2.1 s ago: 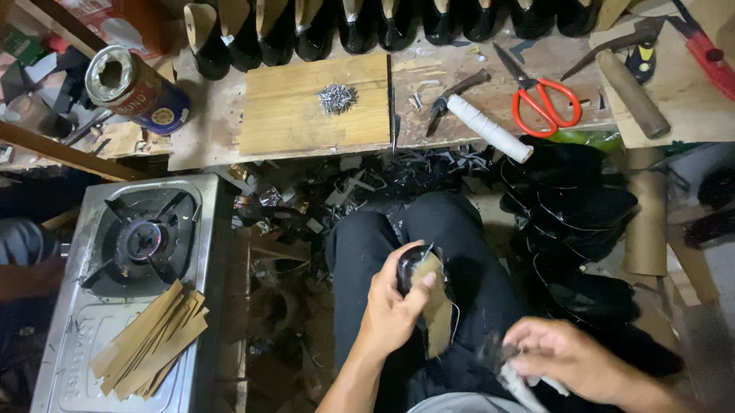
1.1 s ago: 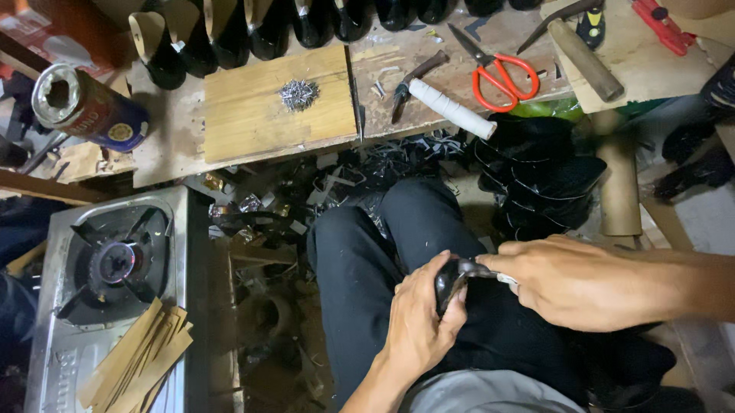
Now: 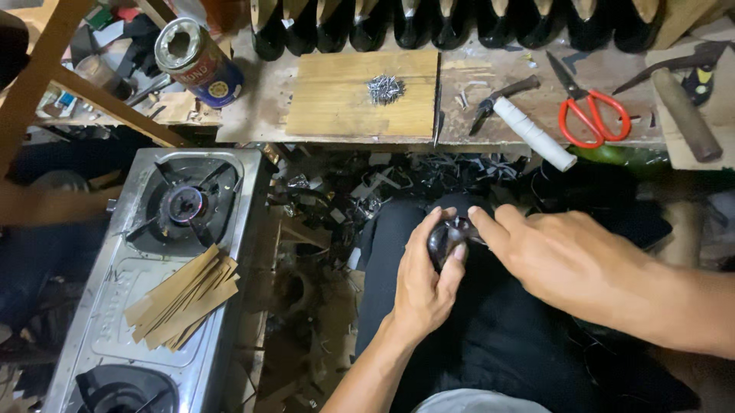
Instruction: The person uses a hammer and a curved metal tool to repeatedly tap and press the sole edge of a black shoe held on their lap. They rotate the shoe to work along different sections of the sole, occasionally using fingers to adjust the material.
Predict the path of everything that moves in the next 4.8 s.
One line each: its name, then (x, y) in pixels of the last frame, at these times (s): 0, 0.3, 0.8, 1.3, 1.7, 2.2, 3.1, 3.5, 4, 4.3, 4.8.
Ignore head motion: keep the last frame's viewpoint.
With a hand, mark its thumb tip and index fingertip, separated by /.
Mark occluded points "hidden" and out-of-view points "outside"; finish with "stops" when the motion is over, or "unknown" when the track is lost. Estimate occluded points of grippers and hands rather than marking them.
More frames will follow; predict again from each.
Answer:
black shoe on a wooden last with tan insole: (443, 243) (438, 227) (437, 242) (453, 260) (438, 249) (431, 237) (433, 248) (443, 259) (429, 245) (434, 254) (425, 261)
metal pincers with white-wrapped handles: (473, 235) (473, 227) (460, 252) (504, 271) (471, 251) (469, 241) (464, 256) (486, 269) (459, 255) (471, 265) (453, 274)
left hand: (459, 251)/(438, 210) (448, 240)/(433, 190) (427, 225)/(435, 202) (457, 272)/(445, 231) (445, 267)/(435, 220) (432, 246)/(435, 208) (425, 257)/(429, 225) (446, 269)/(435, 233) (422, 258)/(426, 223) (429, 261)/(428, 233) (420, 251)/(425, 231)
right hand: (528, 252)/(489, 206) (518, 247)/(473, 197) (469, 264)/(456, 215) (516, 292)/(502, 285) (505, 265)/(455, 221) (497, 253)/(466, 211) (472, 270)/(455, 227) (500, 291)/(475, 269) (472, 269)/(453, 226) (488, 284)/(457, 240) (458, 286)/(449, 244)

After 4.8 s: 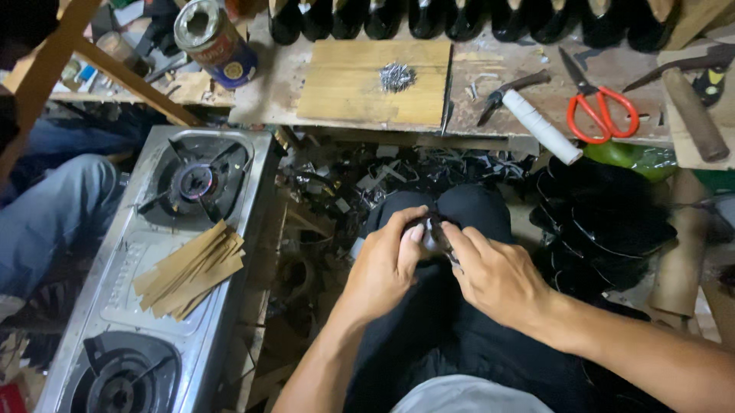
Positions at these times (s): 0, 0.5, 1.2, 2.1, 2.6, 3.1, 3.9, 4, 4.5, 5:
black shoe on a wooden last with tan insole: (424, 237) (425, 252) (426, 237) (418, 223) (417, 228) (421, 226) (418, 236) (421, 240) (425, 240) (434, 249)
metal pincers with white-wrapped handles: (450, 255) (463, 271) (461, 245) (457, 233) (455, 239) (450, 238) (447, 253) (451, 253) (444, 266) (439, 277)
left hand: (419, 227)/(425, 210) (420, 262)/(421, 228) (425, 246)/(424, 206) (418, 235)/(419, 191) (410, 232)/(411, 204) (409, 237)/(415, 205) (405, 231)/(410, 210) (409, 238)/(413, 216) (404, 241)/(410, 220) (409, 259)/(412, 235)
right hand: (455, 266)/(448, 225) (468, 288)/(459, 297) (485, 261)/(447, 216) (483, 242)/(455, 204) (469, 261)/(438, 216) (469, 245)/(448, 206) (454, 265)/(436, 220) (463, 272)/(438, 230) (451, 280)/(436, 237) (443, 291)/(437, 253)

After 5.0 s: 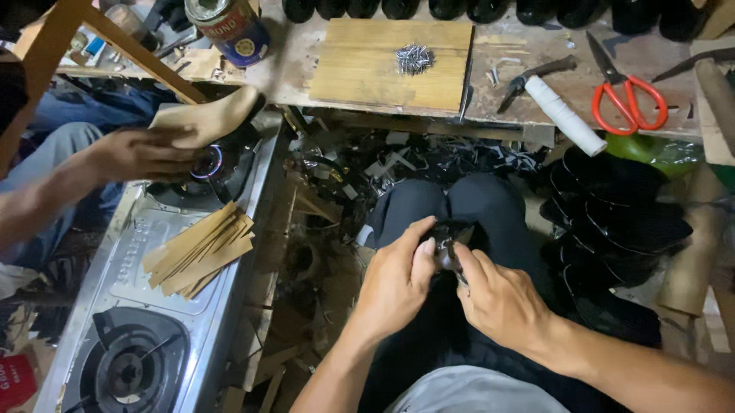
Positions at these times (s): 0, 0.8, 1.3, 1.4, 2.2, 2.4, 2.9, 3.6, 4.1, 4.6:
black shoe on a wooden last with tan insole: (454, 241) (452, 258) (449, 262) (447, 259) (441, 255) (444, 250) (432, 247) (418, 238) (454, 262) (463, 251)
metal pincers with white-wrapped handles: (456, 270) (467, 312) (460, 315) (453, 314) (459, 309) (461, 306) (465, 296) (453, 300) (491, 340) (491, 340)
hammer with white-wrapped handle: (557, 109) (557, 109) (557, 109) (557, 109) (557, 109) (557, 109) (557, 109) (557, 109) (551, 99) (674, 138)
left hand: (428, 250)/(431, 226) (436, 295)/(437, 261) (432, 301)/(434, 266) (427, 295)/(429, 258) (419, 287)/(420, 250) (424, 282)/(427, 249) (404, 261)/(413, 237) (392, 242)/(397, 217) (456, 206)/(445, 205) (478, 182)/(476, 184)
right hand: (459, 283)/(456, 244) (472, 337)/(460, 285) (467, 336)/(463, 294) (455, 325)/(454, 288) (449, 312)/(457, 320) (462, 316)/(470, 317) (459, 303)/(468, 304) (445, 299)/(447, 295) (541, 140)/(557, 117) (634, 136)/(668, 106)

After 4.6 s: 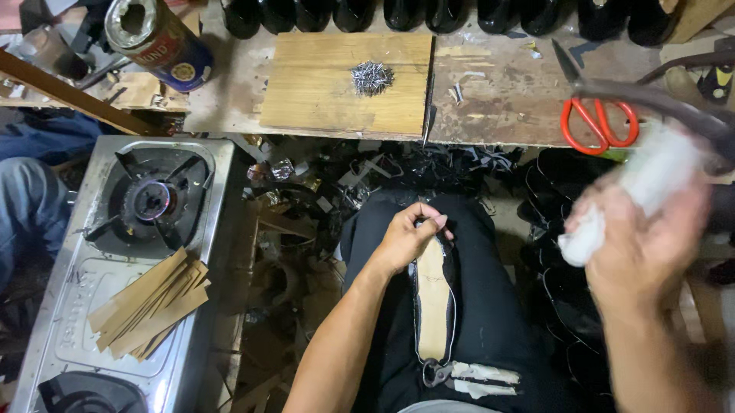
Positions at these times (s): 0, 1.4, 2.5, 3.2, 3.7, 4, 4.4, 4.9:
black shoe on a wooden last with tan insole: (433, 293) (432, 295) (430, 289) (426, 310) (411, 344) (403, 339) (406, 338) (379, 317)
hammer with white-wrapped handle: (643, 178) (476, 265) (531, 243) (564, 268) (496, 314) (488, 322) (525, 128) (531, 126)
left hand: (444, 217)/(443, 219) (405, 193)/(439, 219) (405, 192)/(439, 216) (395, 230)/(438, 250) (367, 274)/(413, 295) (357, 272)/(402, 288) (358, 269)/(401, 282) (316, 253)/(368, 269)
right hand: (600, 199)/(635, 161) (468, 282)/(478, 269) (512, 251)/(511, 241) (551, 298)/(545, 267) (502, 353)/(489, 312) (491, 344)/(480, 315) (523, 152)/(531, 109) (466, 302)/(463, 271)

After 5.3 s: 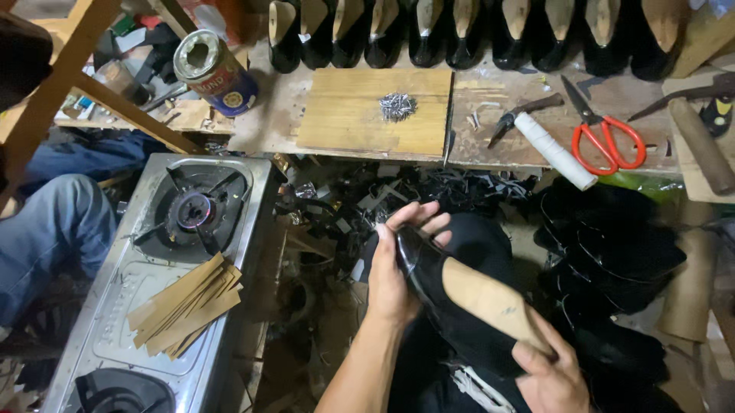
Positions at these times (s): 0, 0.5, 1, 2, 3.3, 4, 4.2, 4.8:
black shoe on a wooden last with tan insole: (469, 301) (449, 320) (448, 325) (453, 357) (476, 370) (468, 370) (461, 350) (454, 354)
left hand: (378, 224)/(415, 202) (387, 238)/(428, 240) (381, 238)/(418, 236) (464, 355)/(442, 269) (488, 357)/(465, 273) (478, 344)/(458, 273) (466, 338)/(444, 266) (464, 344)/(442, 270)
right hand: (526, 349)/(518, 305) (481, 400)/(503, 367) outside/(514, 406) (485, 325)/(471, 287) (505, 315)/(491, 293) (485, 302)/(483, 292) (483, 324)/(469, 280) (463, 331)/(450, 284)

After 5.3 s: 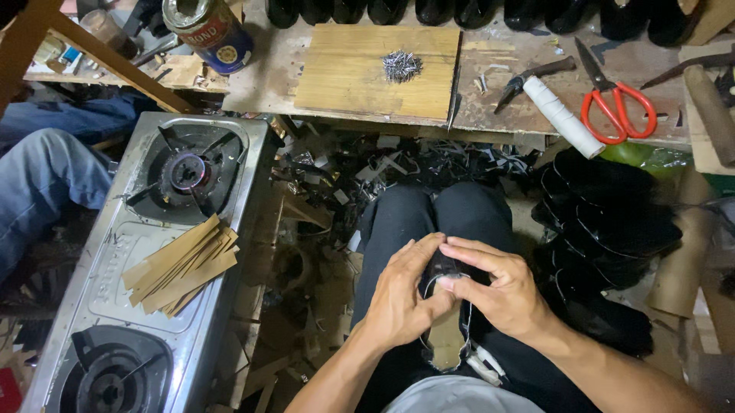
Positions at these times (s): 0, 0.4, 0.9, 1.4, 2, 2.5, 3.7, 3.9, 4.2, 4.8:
black shoe on a wooden last with tan insole: (446, 319) (422, 304) (431, 303) (458, 310) (462, 310) (436, 304) (440, 295) (459, 301) (465, 301) (456, 299)
metal pincers with white-wrapped handles: (485, 364) (479, 359) (499, 301) (500, 289) (502, 271) (491, 248) (488, 282) (512, 286) (524, 290) (483, 286)
left hand: (448, 292)/(437, 236) (415, 255)/(398, 215) (427, 269)/(404, 216) (463, 284)/(435, 221) (474, 288)/(443, 222) (436, 270)/(421, 217) (439, 261)/(419, 212) (466, 275)/(444, 220) (478, 283)/(454, 223) (462, 270)/(445, 222)
right hand: (452, 285)/(445, 250) (458, 327)/(461, 303) (510, 312)/(501, 285) (518, 308)/(489, 261) (528, 290)/(510, 245) (485, 258)/(482, 232) (485, 292)/(471, 298) (505, 297)/(491, 302) (511, 298)/(511, 310) (476, 295)/(466, 280)

